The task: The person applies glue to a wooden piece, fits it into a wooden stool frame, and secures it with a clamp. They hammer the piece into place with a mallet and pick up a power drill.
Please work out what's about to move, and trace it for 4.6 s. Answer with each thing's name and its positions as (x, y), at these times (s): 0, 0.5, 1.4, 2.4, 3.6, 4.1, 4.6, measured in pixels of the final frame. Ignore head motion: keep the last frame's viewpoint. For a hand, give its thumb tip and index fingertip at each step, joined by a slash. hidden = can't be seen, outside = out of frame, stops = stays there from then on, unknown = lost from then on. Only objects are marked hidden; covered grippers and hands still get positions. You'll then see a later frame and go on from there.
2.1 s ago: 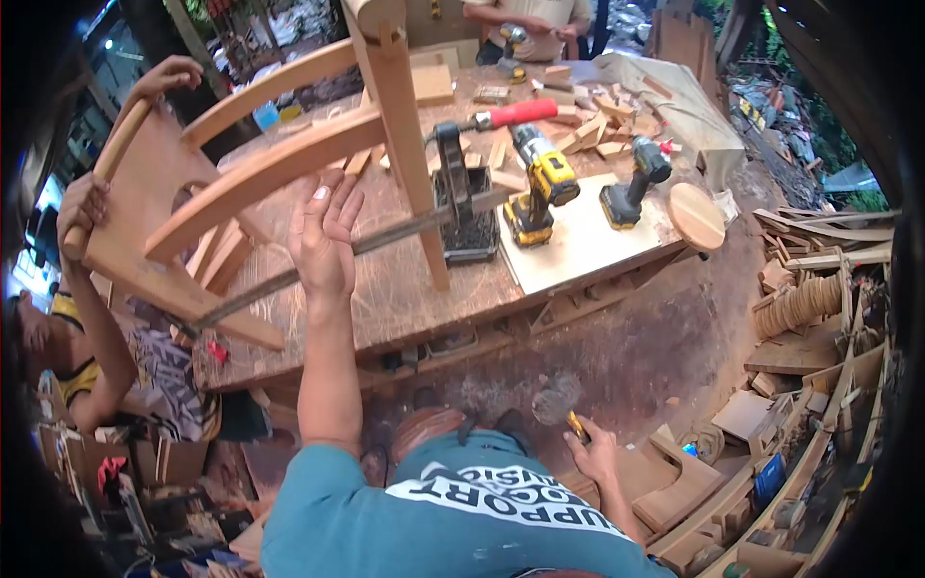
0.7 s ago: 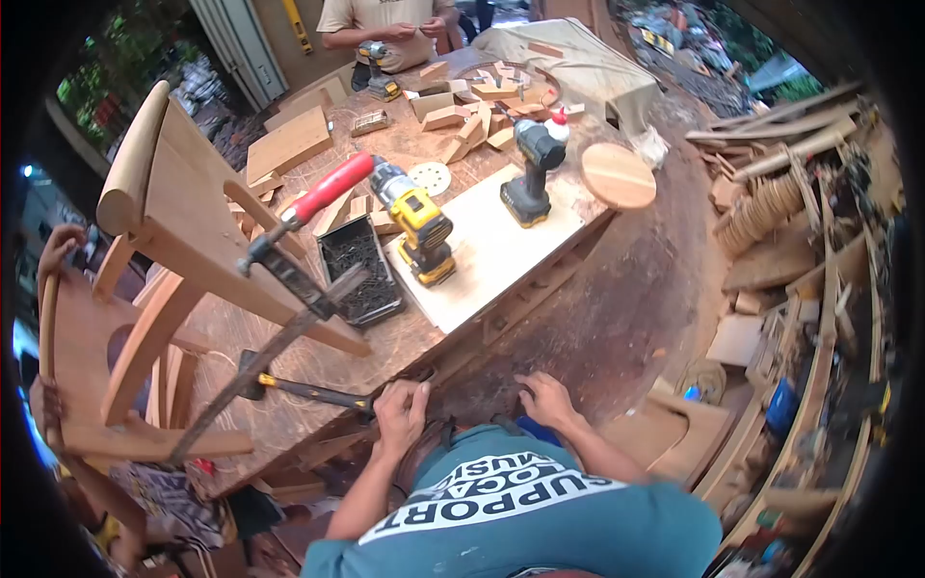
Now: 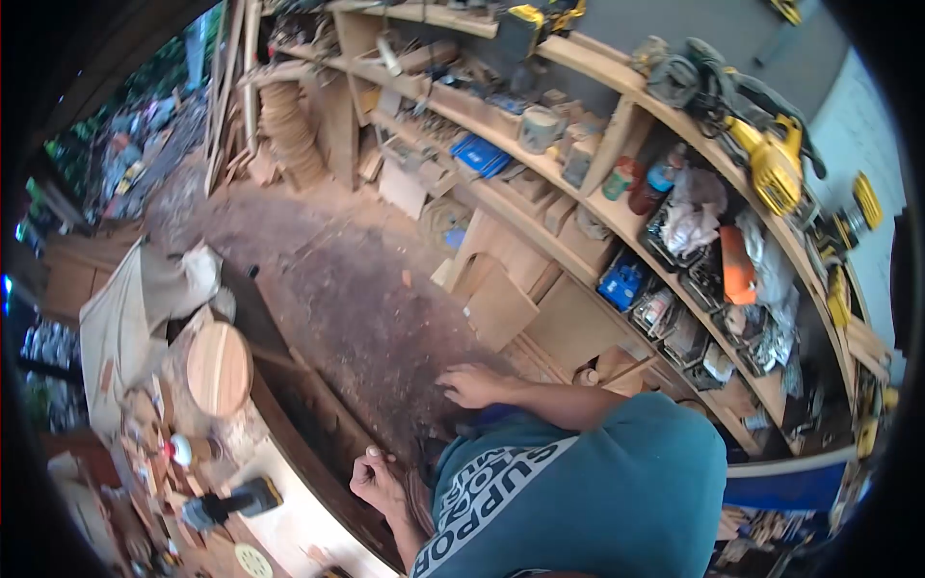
large yellow and silver DeWalt cordless drill: (529, 26) (529, 26) (529, 26) (542, 31) (419, 255) (324, 263) (271, 234)
thin metal drill bit: hidden hidden hidden hidden (297, 200) (226, 215) (197, 196)
left hand: (372, 448)/(384, 456) (377, 409)/(390, 426) (369, 307)/(370, 306) (321, 227)/(325, 231) (314, 186)/(325, 160) (237, 204)/(239, 195) (202, 201)/(205, 191)
right hand: (450, 394)/(440, 382) (529, 414)/(524, 402) (574, 64)/(584, 62) outside/(554, 3) (394, 257)/(370, 240) (317, 251)/(293, 233) (271, 208)/(249, 198)

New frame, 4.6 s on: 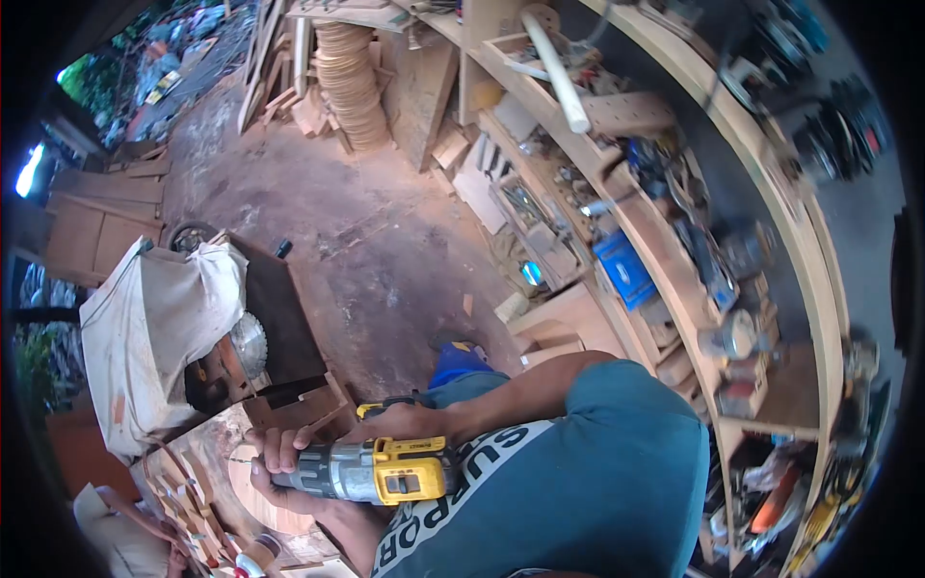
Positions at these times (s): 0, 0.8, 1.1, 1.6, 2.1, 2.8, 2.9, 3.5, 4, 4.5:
large yellow and silver DeWalt cordless drill: (373, 470) (349, 379) (365, 449) outside outside hidden hidden outside outside hidden
thin metal drill bit: (241, 461) (260, 477) (344, 563) outside hidden hidden hidden hidden hidden hidden
left hand: (254, 464)/(248, 435) (256, 452)/(241, 424) (329, 547)/(303, 534) outside outside unknown
right hand: (383, 480)/(337, 451) (371, 403)/(339, 410) (398, 461)/(369, 477) (426, 568)/outside unknown

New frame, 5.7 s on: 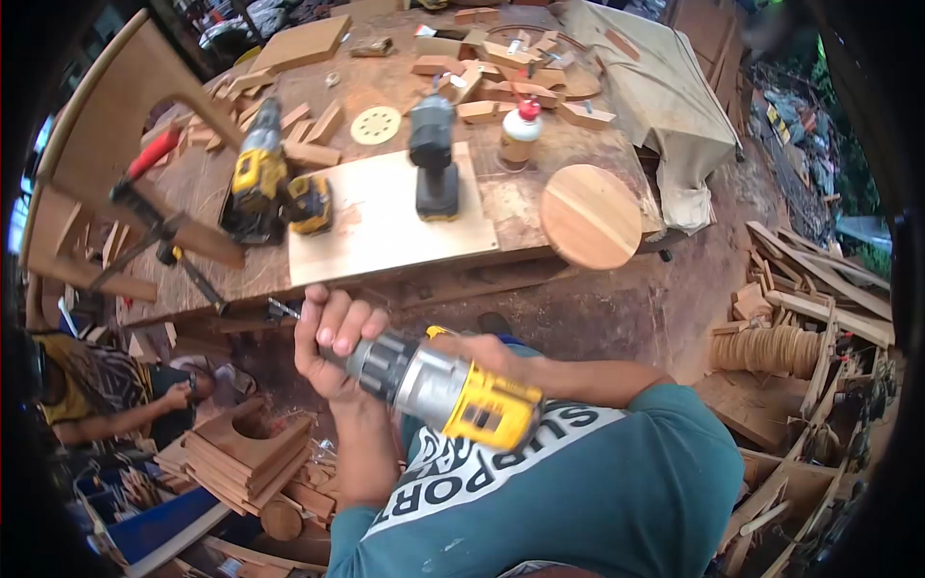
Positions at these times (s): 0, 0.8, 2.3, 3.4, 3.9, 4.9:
large yellow and silver DeWalt cordless drill: (445, 390) (569, 315) (560, 325) (425, 518) (315, 563) outside
thin metal drill bit: (285, 308) (437, 233) (399, 263) outside hidden hidden
left hand: (302, 309)/(308, 293) (479, 220)/(478, 220) (416, 284)/(431, 263) outside/(451, 576) outside (493, 572)/(486, 573)
right hand: (443, 395)/(413, 350) (561, 327)/(543, 279) (558, 314)/(532, 280) (429, 523)/(397, 519) (351, 576)/(330, 575) outside

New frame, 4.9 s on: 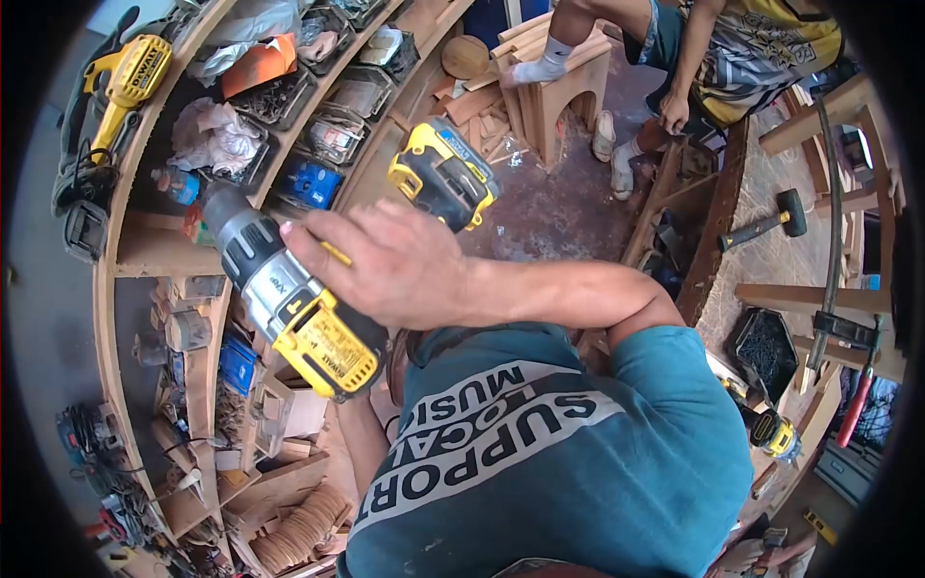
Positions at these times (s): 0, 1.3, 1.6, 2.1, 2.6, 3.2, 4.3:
large yellow and silver DeWalt cordless drill: (306, 301) (515, 279) (512, 281) (508, 283) (542, 300) hidden (460, 437)
left hand: (317, 338)/(317, 318) (175, 443)/(173, 441) (183, 430)/(178, 426) (182, 424)/(185, 426) (183, 426)/(187, 431) (198, 487)/(201, 483) (164, 498)/(152, 507)
right hand: (339, 270)/(299, 233) (508, 290)/(514, 285) (508, 304)/(515, 298) (509, 311)/(519, 305) (544, 331)/(552, 325) (495, 394)/(500, 385) (456, 452)/(458, 450)

